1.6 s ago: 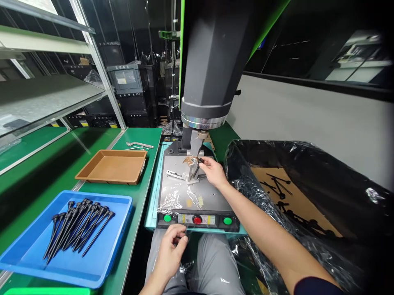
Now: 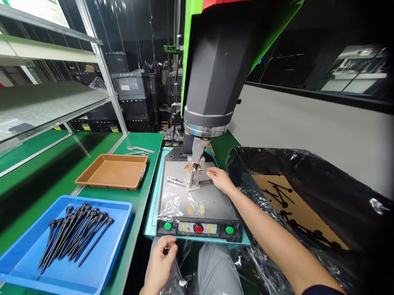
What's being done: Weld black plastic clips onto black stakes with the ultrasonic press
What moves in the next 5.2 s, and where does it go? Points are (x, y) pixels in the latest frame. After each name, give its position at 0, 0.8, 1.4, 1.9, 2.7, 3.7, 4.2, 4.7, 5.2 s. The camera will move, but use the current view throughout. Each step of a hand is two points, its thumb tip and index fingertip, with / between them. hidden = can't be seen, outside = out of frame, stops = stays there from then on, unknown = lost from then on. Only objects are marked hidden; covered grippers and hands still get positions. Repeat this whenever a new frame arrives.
clear plastic film sheet: (182, 216) (185, 207) (192, 195) (193, 179) (196, 184) (194, 181) stops
left hand: (176, 244)/(177, 240) (159, 205)/(158, 214) (160, 181)/(158, 184) (169, 148)/(167, 151) (175, 167)/(172, 169) (174, 157)/(172, 161) (174, 159)/(171, 163) (173, 158)/(172, 162) (157, 170)/(156, 171)
right hand: (208, 171)/(205, 169) (208, 193)/(206, 190) (217, 170)/(215, 171) (222, 149)/(220, 149) (224, 149)/(222, 150) (227, 153)/(225, 154) (229, 153)/(226, 155) (228, 152)/(228, 152) (235, 178)/(230, 175)

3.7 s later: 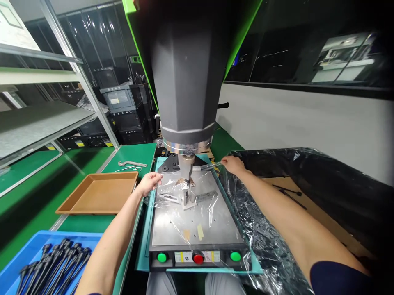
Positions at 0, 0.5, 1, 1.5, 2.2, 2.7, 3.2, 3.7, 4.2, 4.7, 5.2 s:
clear plastic film sheet: (191, 197) (191, 196) (192, 196) (190, 197) (193, 199) (193, 199) (193, 199) (193, 206) (192, 213) (201, 216) (212, 213)
left hand: (163, 174)/(162, 178) (162, 177)/(161, 180) (161, 176)/(162, 179) (143, 192)/(144, 192) (158, 252)/(156, 260) (161, 253)/(154, 267) (169, 267)/(162, 280) (175, 225)/(184, 228) (155, 230)/(160, 230) (167, 203)/(165, 208) (186, 224)/(201, 236)
right hand: (223, 162)/(221, 163) (224, 162)/(222, 164) (223, 161)/(224, 160) (230, 199)/(225, 194) (238, 263)/(239, 274) (235, 259)/(236, 271) (222, 281)/(219, 264) (243, 279)/(233, 269) (258, 284)/(247, 270) (269, 287)/(259, 274) outside/(289, 292)

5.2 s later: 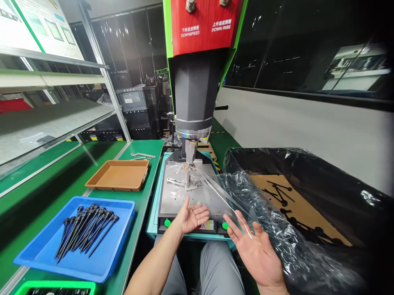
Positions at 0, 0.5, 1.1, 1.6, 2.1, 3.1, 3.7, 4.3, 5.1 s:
black plastic stake with clip: (190, 169) (190, 169) (191, 168) (195, 171) (196, 214) (200, 203) (197, 208) (190, 206) (162, 211)
clear plastic film sheet: (209, 188) (204, 183) (199, 177) (196, 177) (190, 184) stops
left hand: (189, 196)/(200, 206) (169, 183)/(172, 181) (165, 177)/(170, 173) (164, 176)/(168, 171) (163, 188)/(167, 186) (198, 217)/(199, 215) (198, 219)/(200, 221) (194, 221)/(196, 216) (162, 227)/(164, 223)
right hand: (263, 229)/(254, 224) (214, 226)/(214, 219) (189, 167)/(189, 167) (192, 169)/(191, 168) (195, 213)/(193, 208) (199, 207)/(198, 196) (193, 210)/(197, 201) (190, 211)/(190, 199) (175, 221)/(177, 204)

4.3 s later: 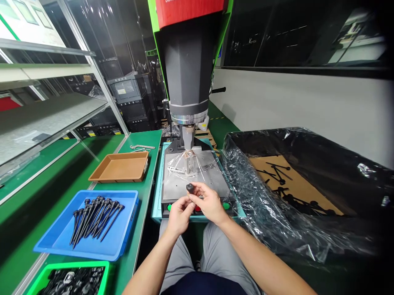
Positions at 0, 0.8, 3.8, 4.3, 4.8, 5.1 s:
black plastic stake with clip: (190, 190) (162, 198) (164, 242) (162, 240) (185, 227) (187, 239)
left hand: (194, 203)/(197, 199) (164, 211)/(167, 207) (172, 241)/(171, 238) (170, 239)/(167, 235) (184, 229)/(184, 227) (184, 234)/(184, 231)
right hand: (190, 195)/(190, 184) (176, 205)/(177, 189) unknown

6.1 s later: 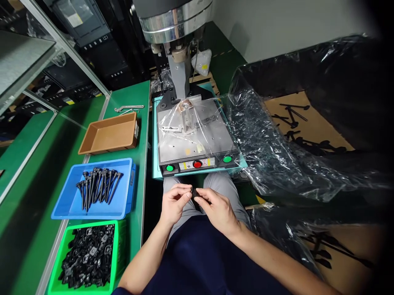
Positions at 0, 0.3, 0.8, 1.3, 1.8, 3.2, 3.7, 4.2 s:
black plastic stake with clip: (194, 193) (195, 194) (199, 190) (200, 184) (194, 151) (185, 104) (184, 104) (183, 109)
left hand: (191, 194)/(192, 193) (192, 196)/(193, 194) (196, 192)/(197, 188) (199, 181)/(201, 169) (168, 144)/(160, 139) (164, 134)/(166, 139) (163, 134)/(166, 139) (166, 136)/(167, 141)
right hand: (197, 197)/(195, 193) (198, 198)/(196, 193) (198, 193)/(198, 189) (194, 178)/(190, 173) (190, 147)/(189, 141) (180, 105)/(180, 101) (182, 104)/(182, 105) (194, 114)/(196, 106)

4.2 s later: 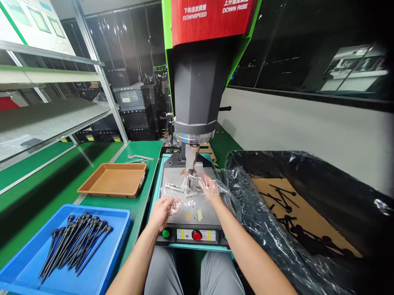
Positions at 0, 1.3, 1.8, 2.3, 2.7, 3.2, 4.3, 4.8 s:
left hand: (174, 196)/(173, 201) (178, 200)/(178, 205) (169, 210)/(166, 208) (160, 236)/(150, 227) (164, 231)/(157, 225) (160, 230)/(153, 222) (172, 205)/(171, 209) (171, 200)/(175, 198)
right hand: (199, 181)/(201, 174) (213, 202)/(215, 196) (213, 225)/(212, 218) (231, 241)/(236, 242) (229, 236)/(237, 240) (228, 242)/(233, 237) (260, 242)/(267, 247) (217, 260)/(221, 255)

